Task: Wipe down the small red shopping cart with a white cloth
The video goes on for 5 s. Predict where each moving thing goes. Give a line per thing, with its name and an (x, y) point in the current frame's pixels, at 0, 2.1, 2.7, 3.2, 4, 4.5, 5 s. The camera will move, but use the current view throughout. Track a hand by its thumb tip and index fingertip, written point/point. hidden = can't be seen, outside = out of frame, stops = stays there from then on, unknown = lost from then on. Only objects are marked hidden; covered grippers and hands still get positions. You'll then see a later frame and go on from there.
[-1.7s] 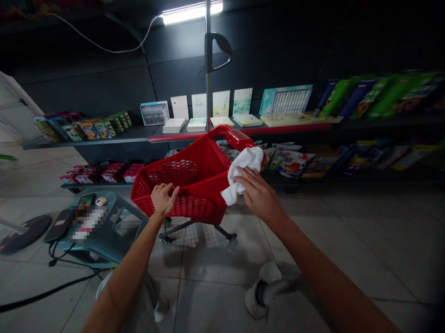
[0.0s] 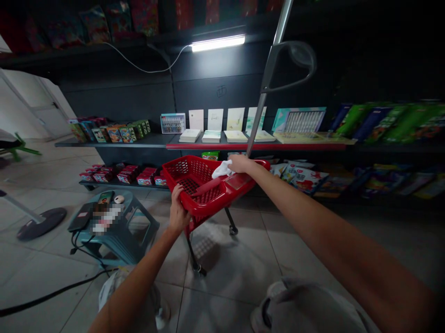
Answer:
small red shopping cart: (205, 188) (199, 187) (182, 190) (181, 188) (195, 187) stops
white cloth: (223, 170) (239, 172) (197, 189) (206, 96) (181, 196) (221, 191) (226, 190)
left hand: (193, 202)/(183, 188) (169, 195)/(163, 182) (174, 194)/(177, 184) (154, 187)/(162, 183) (165, 190)/(165, 193) (148, 187)/(147, 186) (158, 188)/(147, 178)
right hand: (231, 164)/(230, 162) (247, 179)/(242, 172) (201, 197)/(197, 192) (208, 111)/(203, 101) (190, 196)/(181, 185) (232, 194)/(223, 184) (230, 191)/(231, 186)

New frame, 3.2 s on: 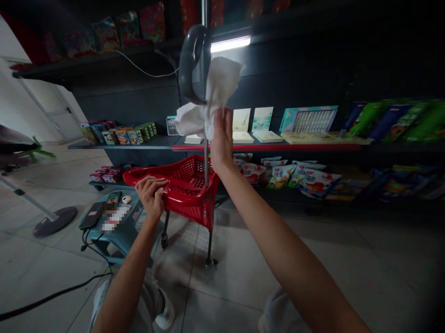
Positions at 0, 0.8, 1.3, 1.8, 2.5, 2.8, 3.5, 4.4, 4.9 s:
small red shopping cart: (186, 190) (200, 189) (200, 191) (200, 191) (198, 186) (201, 184) (204, 183) (200, 183) (200, 184)
white cloth: (211, 100) (186, 197) (226, 193) (232, 192) (225, 194) (253, 188) (196, 194) (210, 200) (234, 196)
left hand: (160, 188)/(168, 184) (171, 191)/(171, 194) (154, 188)/(154, 187) (164, 189)/(153, 180) (171, 188)/(169, 183) (173, 187)/(171, 180) (186, 189)/(183, 188) (182, 189)/(181, 187) (180, 191)/(179, 187)
right hand: (213, 114)/(208, 104) (195, 197)/(187, 186) (238, 196)/(228, 186) (235, 193)/(237, 187) (232, 193)/(223, 185) (255, 194)/(255, 186) (193, 207)/(189, 204) (204, 201)/(209, 197) (231, 196)/(235, 194)

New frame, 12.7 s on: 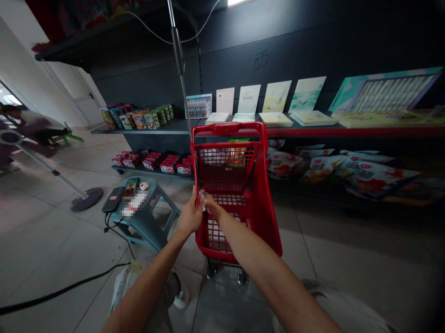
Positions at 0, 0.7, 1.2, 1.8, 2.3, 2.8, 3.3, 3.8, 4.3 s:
small red shopping cart: (232, 196) (231, 196) (229, 187) (232, 182) (232, 185) (232, 186) (237, 197) (244, 205) (244, 204)
white cloth: (203, 198) (205, 200) (215, 232) (229, 233) (226, 244) (252, 235) (237, 147) (216, 176) (237, 182)
left hand: (202, 204)/(196, 186) (202, 205)/(196, 185) (200, 198)/(196, 179) (202, 196)/(199, 177) (201, 197)/(197, 176) (201, 200)/(199, 179) (206, 208)/(201, 187) (209, 217)/(205, 194) (211, 218)/(205, 195)
right hand: (194, 189)/(196, 189) (203, 207)/(199, 205) (230, 240)/(217, 244) (247, 236)/(228, 235) (233, 242)/(228, 245) (252, 230)/(258, 234) (235, 153)/(238, 143) (219, 183)/(212, 178) (242, 181)/(236, 175)

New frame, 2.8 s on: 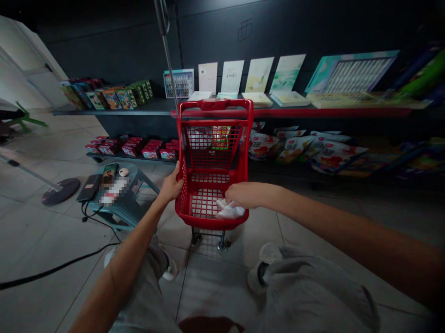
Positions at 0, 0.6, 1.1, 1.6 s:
small red shopping cart: (212, 166) (216, 176) (223, 183) (222, 182)
white cloth: (229, 210) (217, 127) (198, 158) (218, 163)
left hand: (182, 181)/(179, 160) (186, 188)/(181, 168) (190, 197)/(185, 176) (191, 197)/(185, 176)
right hand: (229, 205)/(235, 208) (215, 133)/(218, 123) (201, 165)/(194, 160) (222, 162)/(217, 156)

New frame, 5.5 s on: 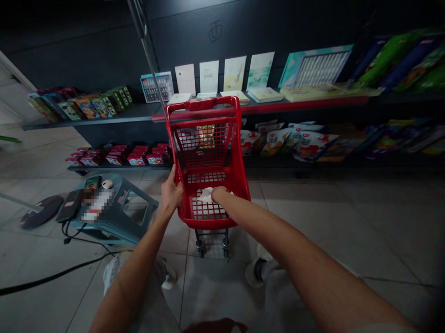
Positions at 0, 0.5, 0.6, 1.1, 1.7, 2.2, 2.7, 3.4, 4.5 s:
small red shopping cart: (209, 166) (199, 168) (199, 168) (202, 169) (197, 165) (196, 162) (196, 163) (204, 163) (215, 164)
white cloth: hidden hidden (184, 208) (184, 210) (189, 210) (199, 204) (211, 198) (212, 190) (190, 198)
left hand: (184, 181)/(176, 163) (175, 183)/(170, 166) (174, 184)/(169, 166) (174, 184)/(174, 167) (168, 180)/(173, 172) (167, 178)/(176, 175) (168, 181)/(178, 178) (166, 172)/(171, 165) (168, 200)/(166, 205)

